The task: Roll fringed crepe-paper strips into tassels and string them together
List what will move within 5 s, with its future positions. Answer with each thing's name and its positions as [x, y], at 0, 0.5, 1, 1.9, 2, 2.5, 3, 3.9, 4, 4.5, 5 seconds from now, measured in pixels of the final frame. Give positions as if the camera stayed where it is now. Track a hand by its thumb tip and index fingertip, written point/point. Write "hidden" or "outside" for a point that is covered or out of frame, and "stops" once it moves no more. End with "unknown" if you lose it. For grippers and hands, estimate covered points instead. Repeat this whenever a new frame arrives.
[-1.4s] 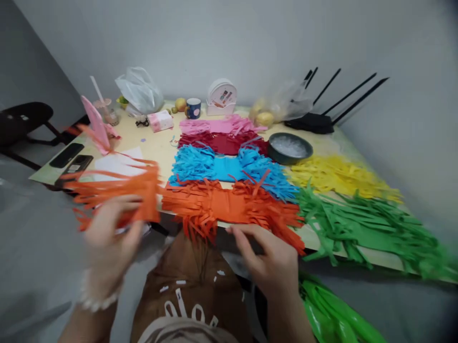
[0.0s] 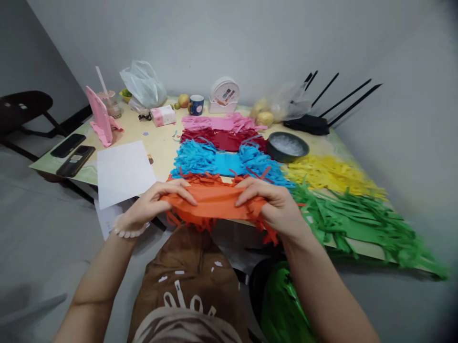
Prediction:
orange fringed crepe-paper strip: [215, 201] [216, 199] [213, 199] [214, 198] [213, 198] [215, 199] [215, 199] [216, 204] [216, 208] [224, 214] [222, 207]
left hand: [179, 200]/[189, 207] [200, 197]/[185, 204] [198, 193]/[189, 193] [196, 195]/[194, 190] [195, 195]/[197, 190] [197, 194]/[200, 196] [201, 197]/[197, 193] [198, 202]/[200, 204] [199, 207]/[201, 212] [217, 215]/[217, 218] [212, 204]/[224, 202]
right hand: [261, 211]/[237, 208] [255, 215]/[230, 182] [231, 195]/[236, 196] [231, 197]/[230, 192] [231, 198]/[229, 193] [236, 200]/[233, 199] [234, 202]/[228, 197] [235, 207]/[230, 206] [239, 212]/[230, 213] [246, 221]/[230, 224] [224, 207]/[219, 213]

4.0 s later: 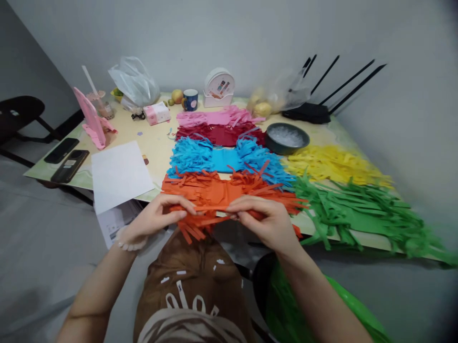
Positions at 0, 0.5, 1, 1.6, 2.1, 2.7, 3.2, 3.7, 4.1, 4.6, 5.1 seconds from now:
orange fringed crepe-paper strip: [210, 210] [220, 218] [226, 209] [251, 166] [240, 178] [229, 190] [205, 225] [197, 234] [200, 227] [198, 229] [201, 235]
left hand: [193, 210]/[196, 214] [212, 217]/[213, 220] [206, 207]/[218, 203] [221, 174]/[225, 170] unknown
right hand: [235, 212]/[225, 214] [242, 222]/[224, 227] [218, 210]/[214, 215] [234, 179]/[231, 175] [282, 125]/[285, 126] [233, 178]/[231, 181] [211, 199]/[211, 201] [207, 201]/[207, 203] [211, 196]/[212, 201] [208, 201]/[209, 203] [212, 203]/[216, 205]

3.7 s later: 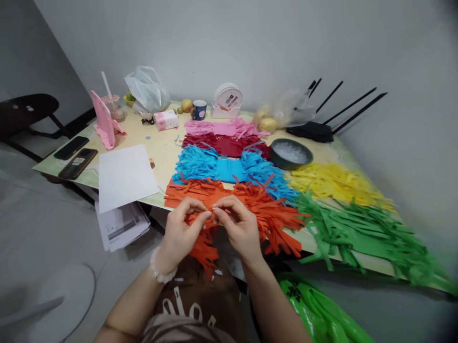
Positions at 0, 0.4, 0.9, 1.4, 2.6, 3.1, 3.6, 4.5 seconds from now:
orange fringed crepe-paper strip: [205, 240] [211, 235] [211, 237] [217, 243] [205, 231] [68, 150] [137, 134] [141, 139]
left hand: [208, 212]/[208, 213] [213, 212]/[215, 210] [210, 212]/[213, 215] [219, 215]/[217, 217] [212, 212]/[211, 220] [107, 128]/[100, 133] [163, 137]/[162, 137] [227, 159]/[227, 161]
right hand: [213, 208]/[213, 211] [218, 204]/[218, 209] [215, 209]/[215, 211] [219, 211]/[222, 213] [212, 198]/[216, 205] [220, 182]/[219, 186] [237, 180]/[234, 176] [232, 173]/[228, 171]

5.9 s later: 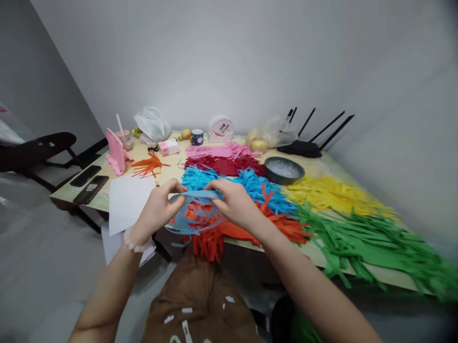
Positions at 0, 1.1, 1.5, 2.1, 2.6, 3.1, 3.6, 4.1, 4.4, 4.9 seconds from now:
blue fringed crepe-paper strip: [198, 201] [223, 213] [227, 215] [225, 216] [225, 212] stops
left hand: [185, 198]/[187, 197] [204, 211]/[211, 203] [211, 214]/[205, 218] [214, 226]/[211, 212] [208, 210]/[207, 209] [206, 209]/[197, 213] [211, 214]/[202, 213] [208, 212]/[207, 216] [212, 213]/[199, 224] [207, 215]/[214, 209]
right hand: [211, 196]/[203, 195] [266, 217]/[245, 221] [242, 224]/[226, 195] [239, 218]/[243, 223] [244, 209]/[240, 210] [250, 217]/[242, 222] [239, 213]/[240, 213] [244, 215]/[235, 217] [238, 213]/[234, 214] [239, 212]/[234, 210]

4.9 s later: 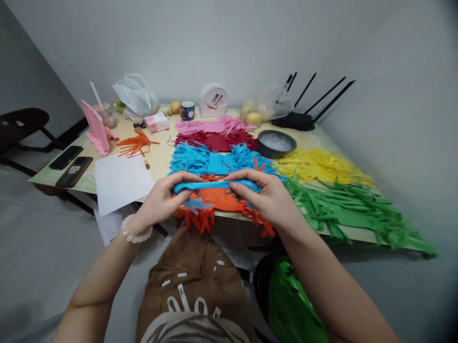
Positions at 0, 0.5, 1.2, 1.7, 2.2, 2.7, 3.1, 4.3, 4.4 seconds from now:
blue fringed crepe-paper strip: [210, 186] [212, 188] [212, 188] [210, 195] [217, 199] [214, 187] [223, 171] hidden hidden
left hand: [195, 191]/[202, 183] [199, 189]/[197, 182] [199, 188]/[207, 184] [195, 198]/[197, 204] [211, 198]/[212, 201] [207, 184]/[216, 182] [219, 175]/[226, 172] unknown
right hand: [228, 185]/[223, 184] [228, 187]/[221, 186] [228, 188]/[221, 184] [233, 196]/[222, 200] [238, 207]/[223, 207] [214, 188]/[216, 200] [228, 170]/[228, 172] [267, 138]/[270, 137] [269, 133]/[272, 133]

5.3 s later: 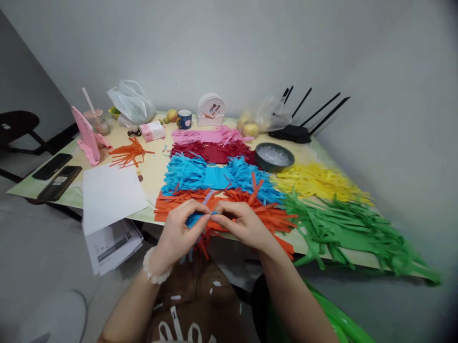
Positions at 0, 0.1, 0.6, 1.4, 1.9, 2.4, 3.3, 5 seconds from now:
blue fringed crepe-paper strip: [200, 219] [199, 222] [200, 234] [202, 236] [199, 233] [165, 220] [130, 152] [130, 152]
left hand: [209, 215]/[210, 218] [208, 218]/[211, 220] [211, 219]/[212, 221] [210, 220]/[205, 214] [204, 216]/[201, 218] [155, 189]/[156, 196] [205, 150]/[207, 151] unknown
right hand: [211, 216]/[222, 227] [210, 220]/[225, 230] [213, 223]/[214, 218] [210, 217]/[209, 217] [210, 205]/[206, 212] [196, 202]/[189, 206] [225, 161]/[222, 160] [220, 141]/[221, 144]

